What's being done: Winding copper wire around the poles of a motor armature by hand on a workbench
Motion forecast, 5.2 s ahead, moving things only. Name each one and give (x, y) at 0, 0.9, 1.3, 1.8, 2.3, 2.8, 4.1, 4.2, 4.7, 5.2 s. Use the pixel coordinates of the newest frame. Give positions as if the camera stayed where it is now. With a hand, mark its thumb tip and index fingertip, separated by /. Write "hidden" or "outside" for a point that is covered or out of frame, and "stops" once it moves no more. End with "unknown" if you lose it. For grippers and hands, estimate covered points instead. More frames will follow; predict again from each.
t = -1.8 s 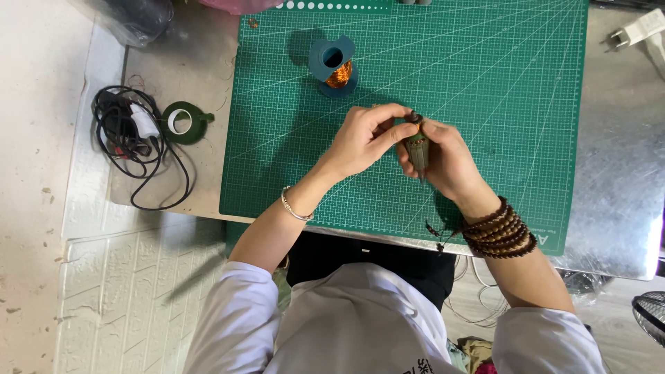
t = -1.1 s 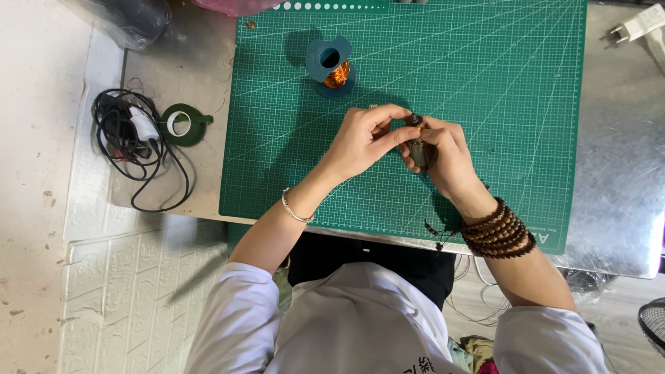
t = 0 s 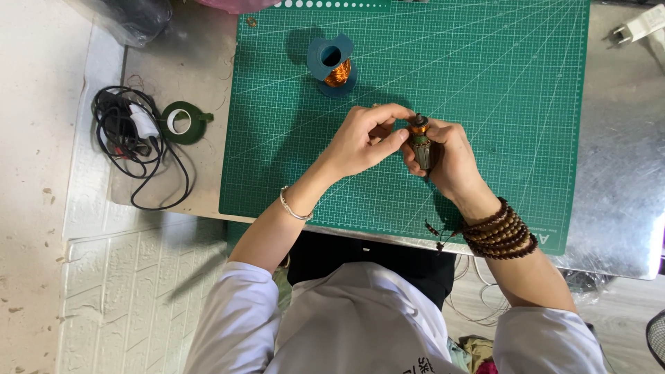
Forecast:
motor armature with copper wire: (421, 144) (424, 147) (424, 148) (423, 150) (419, 151) (417, 141) (409, 132) (411, 127) (419, 133) (419, 137)
left hand: (407, 133)/(417, 121) (410, 133)/(419, 125) (413, 134)/(419, 124) (412, 135)/(418, 124) (416, 134)/(421, 131) (417, 127)/(418, 114) (408, 121)/(408, 111) (408, 117)/(407, 106) (410, 118)/(414, 108) (408, 116)/(413, 112)
right hand: (426, 131)/(398, 129) (435, 133)/(396, 119) (436, 134)/(397, 125) (434, 136)/(397, 130) (433, 130)/(391, 143) (418, 130)/(397, 131) (406, 131)/(396, 129) (397, 139)/(400, 122) (411, 136)/(401, 125) (417, 139)/(396, 113)

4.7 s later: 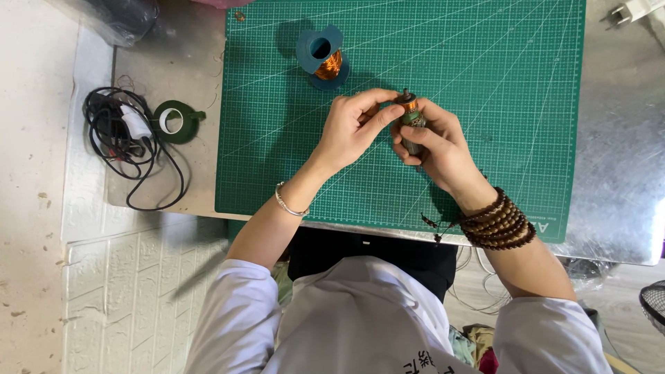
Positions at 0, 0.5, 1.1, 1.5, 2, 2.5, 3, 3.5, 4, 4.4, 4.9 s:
motor armature with copper wire: (412, 124) (413, 127) (414, 135) (406, 130) (412, 132) (415, 138) (418, 144) (412, 132) (414, 123) (416, 128) (422, 134)
left hand: (402, 108)/(406, 98) (400, 107)/(405, 102) (408, 118)/(417, 101) (404, 115)/(407, 100) (408, 119)/(408, 104) (408, 121)/(409, 109) (415, 125)/(423, 124) (406, 115)/(410, 103) (397, 112)/(397, 113) (400, 115)/(400, 118) (407, 121)/(398, 128)
right hand: (404, 127)/(393, 116) (411, 130)/(388, 104) (419, 132)/(389, 136) (412, 122)/(385, 119) (414, 122)/(397, 132) (424, 113)/(390, 113) (431, 108)/(391, 135) (417, 122)/(399, 126) (416, 126)/(400, 114) (422, 123)/(403, 121) (432, 125)/(413, 126)

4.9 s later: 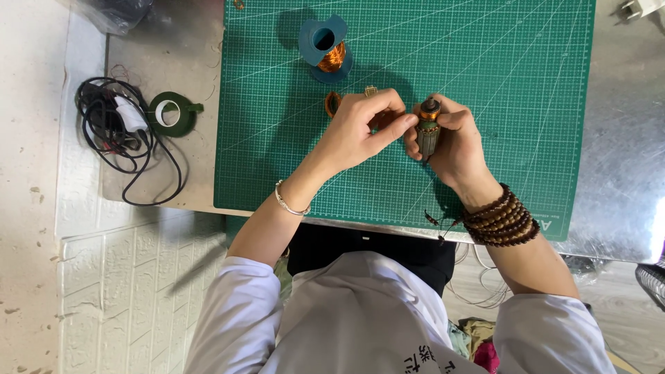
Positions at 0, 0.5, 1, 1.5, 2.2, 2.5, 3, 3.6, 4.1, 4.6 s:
motor armature with copper wire: (428, 131) (428, 131) (426, 132) (428, 134) (425, 139) (421, 148) (416, 127) (423, 128) (423, 130) (423, 134)
left hand: (415, 117)/(405, 125) (411, 116)/(413, 116) (411, 116)/(418, 112) (414, 120)/(421, 116) (415, 125)/(422, 105) (418, 136)/(431, 122) (415, 108)/(423, 100) (413, 114)/(421, 100) (409, 117)/(401, 119) (410, 122)/(399, 125)
right hand: (439, 122)/(419, 123) (443, 117)/(411, 124) (439, 125)/(405, 130) (437, 127)/(408, 133) (437, 126)/(401, 141) (436, 135)/(396, 156) (421, 122)/(399, 122) (430, 123)/(399, 105) (429, 124)/(412, 127) (424, 126)/(409, 137)

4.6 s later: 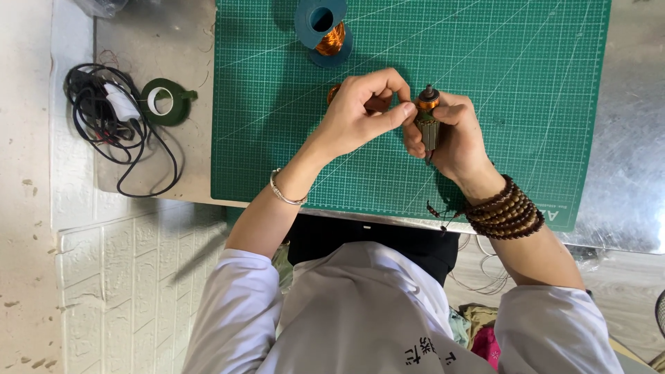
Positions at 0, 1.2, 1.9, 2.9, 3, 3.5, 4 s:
left hand: (414, 108)/(403, 111) (417, 117)/(430, 97) (415, 109)/(419, 85) stops
right hand: (429, 112)/(413, 124) (438, 117)/(398, 137) (426, 109)/(404, 113) (435, 109)/(412, 117) (434, 109)/(414, 117) (424, 116)/(394, 93) (425, 115)/(394, 94)

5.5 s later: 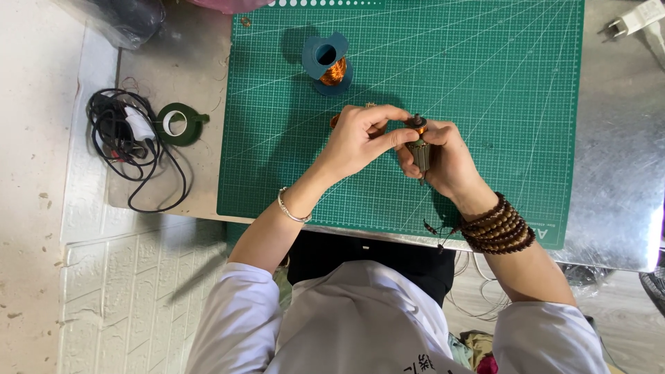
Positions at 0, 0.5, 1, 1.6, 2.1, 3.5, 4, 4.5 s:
right hand: (426, 138)/(393, 122) (426, 137)/(392, 118) (419, 133)/(398, 123) (418, 137)/(417, 127) (418, 132)/(409, 133) (419, 130)/(407, 138) (421, 129)/(404, 135) (421, 130)/(394, 117)

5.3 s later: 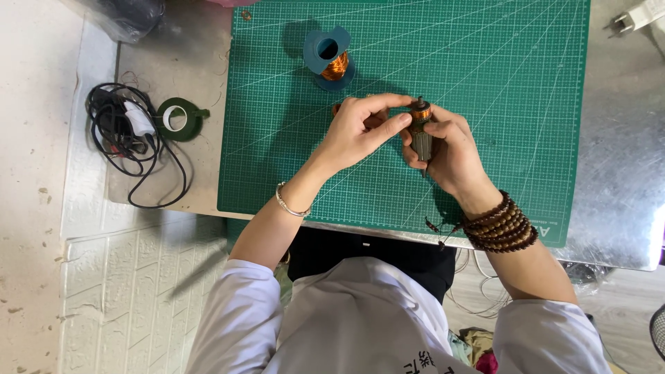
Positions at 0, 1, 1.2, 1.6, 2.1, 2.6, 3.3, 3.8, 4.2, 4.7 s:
left hand: (409, 120)/(417, 103) (405, 125)/(407, 123) (408, 131)/(411, 128) stops
right hand: (425, 129)/(397, 107) (426, 131)/(404, 125) (425, 131)/(405, 126) (426, 134)/(404, 130) (412, 126)/(405, 118) (408, 126)/(403, 116) (417, 127)/(406, 122) (429, 130)/(405, 128) (433, 135)/(413, 134) (437, 136)/(412, 137)

